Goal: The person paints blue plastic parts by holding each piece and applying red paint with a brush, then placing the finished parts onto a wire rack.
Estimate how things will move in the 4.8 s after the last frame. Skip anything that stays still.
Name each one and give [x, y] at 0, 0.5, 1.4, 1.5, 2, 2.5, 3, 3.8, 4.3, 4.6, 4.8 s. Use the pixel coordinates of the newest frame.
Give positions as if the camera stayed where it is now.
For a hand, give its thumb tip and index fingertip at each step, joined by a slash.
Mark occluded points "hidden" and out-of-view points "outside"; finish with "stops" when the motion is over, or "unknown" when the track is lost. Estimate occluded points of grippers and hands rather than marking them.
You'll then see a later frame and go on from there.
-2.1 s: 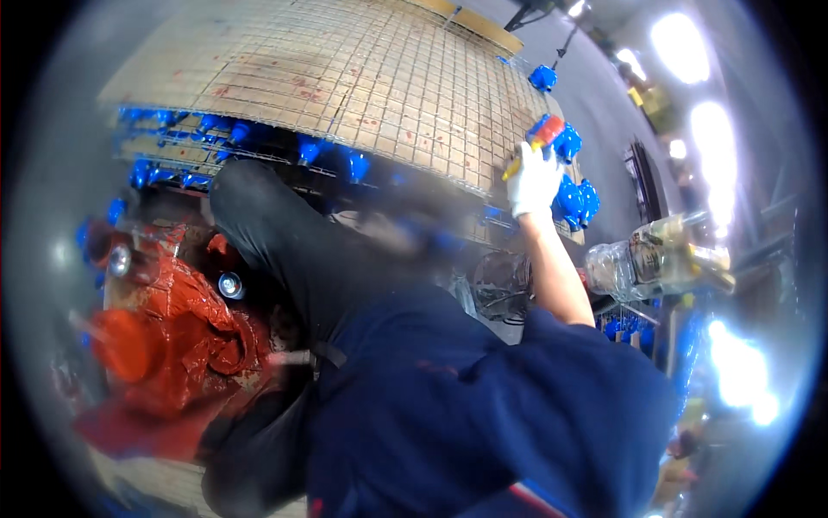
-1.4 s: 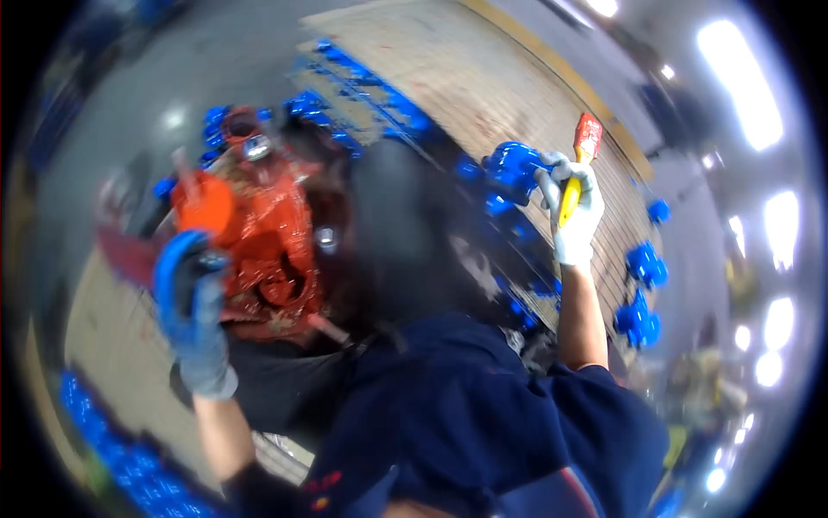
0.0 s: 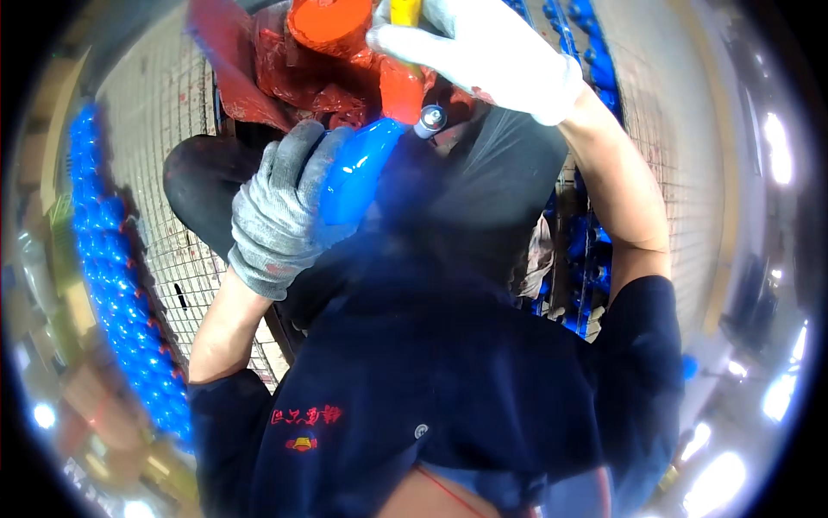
yellow-handled paintbrush: [404, 45] [432, 51] [378, 31] [376, 32] outside outside [392, 48] outside [373, 1] outside outside
blue valve housing: [354, 179] [314, 166] [185, 53] [180, 55] [275, 69] [343, 124] [286, 89] [266, 90] [341, 127] [305, 129] [293, 121]
left hand: [354, 200]/[341, 129] [236, 170]/[301, 119] [110, 85]/[164, 8] [108, 89]/[159, 13] [289, 82]/[220, 52] [348, 145]/[317, 103] [271, 101]/[252, 58] [235, 67]/[260, 50] [358, 164]/[331, 72] [274, 116]/[296, 74] [218, 99]/[284, 71]
right hand: [357, 34]/[398, 42] [411, 72]/[403, 55] [378, 32]/[363, 28] [378, 31]/[363, 29] outside outside [336, 80]/[334, 38] outside outside outside [393, 9]/outside

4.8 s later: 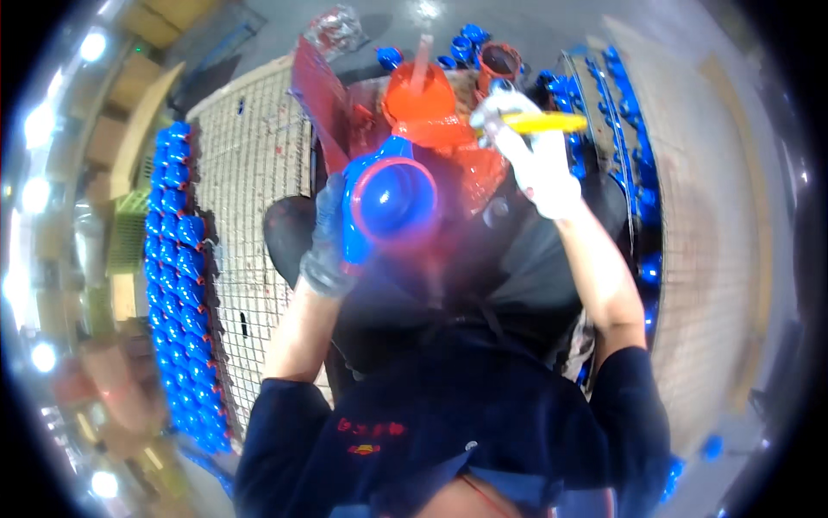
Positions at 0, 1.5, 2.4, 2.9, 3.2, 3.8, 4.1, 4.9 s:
yellow-handled paintbrush: [498, 126] [514, 99] [718, 431] [718, 439] [754, 395] [624, 73] [526, 136] [483, 168]
blue valve housing: [386, 201] [193, 192] hidden hidden hidden [190, 203] stops
blue valve housing: [712, 448] [712, 448] [712, 448] [712, 451] [735, 378] [515, 200] [404, 206] [431, 258]
left hand: [337, 176]/[389, 161] [210, 191]/[184, 193] [349, 111]/[325, 88] [300, 72]/[281, 58] [361, 45]/[354, 21] [467, 160]/[554, 173] [370, 205]/[416, 186] [438, 286]/[414, 217]
right hand: [482, 132]/[478, 115] [505, 115]/[504, 104] [708, 426]/[716, 419] [707, 437]/[711, 432] [740, 391]/[746, 390] [644, 84]/[601, 55] [554, 134]/[531, 116] [460, 177]/[484, 176]

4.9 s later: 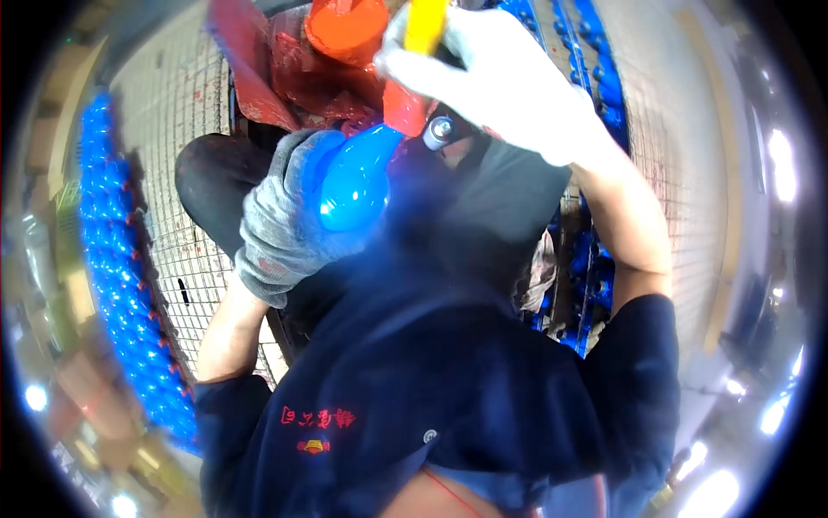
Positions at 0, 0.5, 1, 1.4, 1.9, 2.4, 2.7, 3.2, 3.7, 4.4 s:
yellow-handled paintbrush: [417, 58] [432, 73] [442, 17] [482, 14] outside outside outside outside outside outside
blue valve housing: [356, 179] [280, 164] [206, 105] [184, 29] outside [203, 5] [197, 13] [194, 13] [203, 14] [223, 13]
aerosol spray can: [443, 8] [443, 8] [443, 8] [443, 8] [450, 3] [330, 38] [309, 13] [319, 13] outside [456, 1]
left hand: [372, 215]/[334, 133] [262, 151]/[338, 133] [195, 112]/[254, 60] [142, 66]/[202, 7] [220, 19]/outside [245, 22]/[220, 1] [225, 28]/[219, 10] [218, 27]/[217, 8] [219, 28]/[225, 13] [210, 34]/[223, 20]
right hand: [384, 67]/[419, 71] [423, 100]/[430, 76] [436, 32]/[433, 17] [462, 26]/[455, 13] [444, 6]/outside [316, 92]/[309, 16] [300, 71]/outside [308, 64]/outside [297, 53]/outside [437, 10]/outside

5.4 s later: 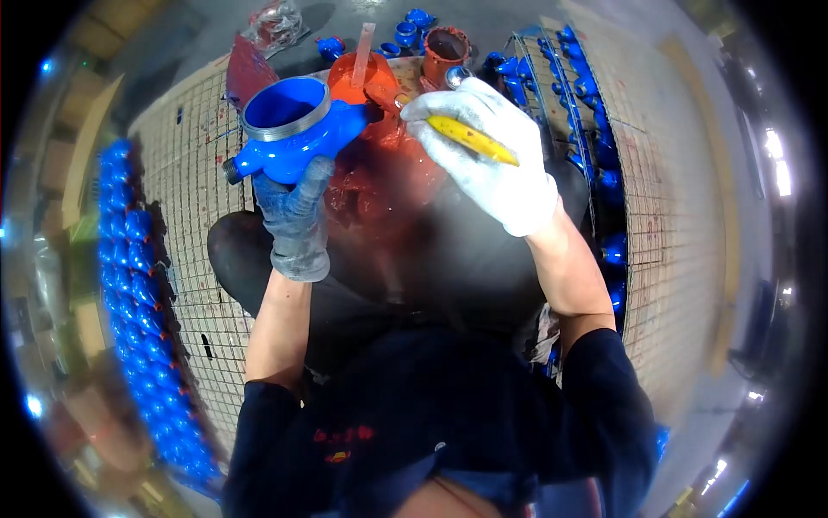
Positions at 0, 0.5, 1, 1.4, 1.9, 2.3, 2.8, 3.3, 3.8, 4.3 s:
yellow-handled paintbrush: [440, 124] [408, 186] [411, 120] [401, 128] [484, 71] [455, 133] [469, 212] [433, 167] [451, 90] [466, 129]
blue valve housing: [295, 133] [297, 137] [254, 119] [266, 122] [359, 180] [396, 220] [338, 185] [280, 189] [382, 215] [369, 228]
left hand: [325, 160]/[280, 112] [299, 146]/[285, 117] [219, 133]/[239, 108] [237, 130]/[255, 108] [375, 205]/[342, 155] [391, 240]/[389, 198] [355, 210]/[311, 155] [266, 175]/[317, 154] [394, 242]/[367, 169] [373, 227]/[369, 185]
right hand: [418, 137]/[416, 114] [410, 198]/[397, 176] [407, 124]/[399, 114] [404, 132]/[397, 126] [453, 86]/[450, 69] [442, 109]/[455, 124] [433, 233]/[443, 209] [449, 200]/[441, 184] [443, 72]/[448, 89] [444, 137]/[437, 127]

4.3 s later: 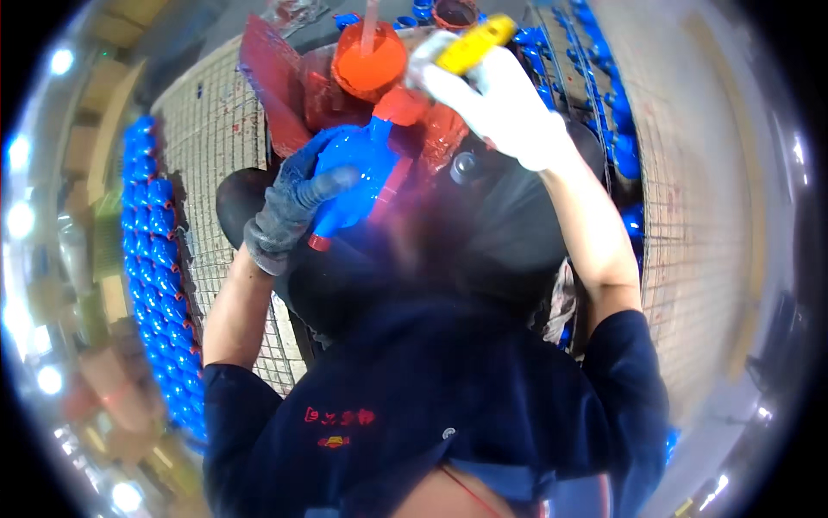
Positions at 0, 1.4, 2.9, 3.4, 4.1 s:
yellow-handled paintbrush: [442, 70] [388, 70] [695, 424] [592, 6] [488, 77]
blue valve housing: [358, 177] [155, 164] hidden [155, 165] [155, 165]
blue valve housing: hidden hidden [684, 404] [465, 140] [357, 176]
left hand: [353, 170]/[360, 136] [175, 151]/[156, 165] [274, 15]/outside [446, 132]/[510, 83] [383, 209]/[332, 142]
right hand: [417, 77]/[416, 72] [387, 92]/[389, 80] [692, 407]/[694, 408] [558, 16]/[568, 12] [471, 81]/[471, 56]

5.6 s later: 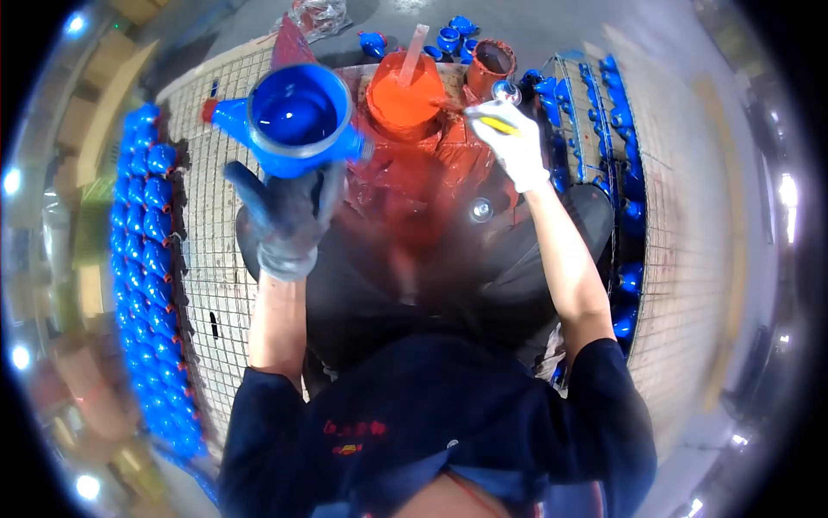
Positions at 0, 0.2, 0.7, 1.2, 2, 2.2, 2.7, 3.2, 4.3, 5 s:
yellow-handled paintbrush: [476, 118] [443, 125] [475, 105] [495, 146] [477, 195] [495, 178] [499, 124] [525, 138] [439, 63] [309, 84]
blue valve housing: [295, 120] [277, 103] [337, 133] [428, 230] [326, 168] [318, 159] [432, 224] [398, 217] [214, 121] [252, 110]
left hand: [258, 159]/[314, 119] [220, 122]/[282, 66] [360, 162]/[312, 114] [418, 247]/[416, 217] [279, 144]/[349, 140] [281, 136]/[345, 140] [432, 255]/[425, 174] [368, 185]/[392, 162] [185, 132]/[227, 103] [212, 110]/[260, 88]
right hand: [469, 131]/[468, 117] [447, 127]/[434, 121] [462, 121]/[468, 106] [489, 117]/[490, 110] [477, 224]/[471, 207] [499, 208]/[495, 190] [492, 86]/[491, 106] [506, 141]/[498, 132] [439, 79]/[434, 65] [321, 108]/[304, 89]

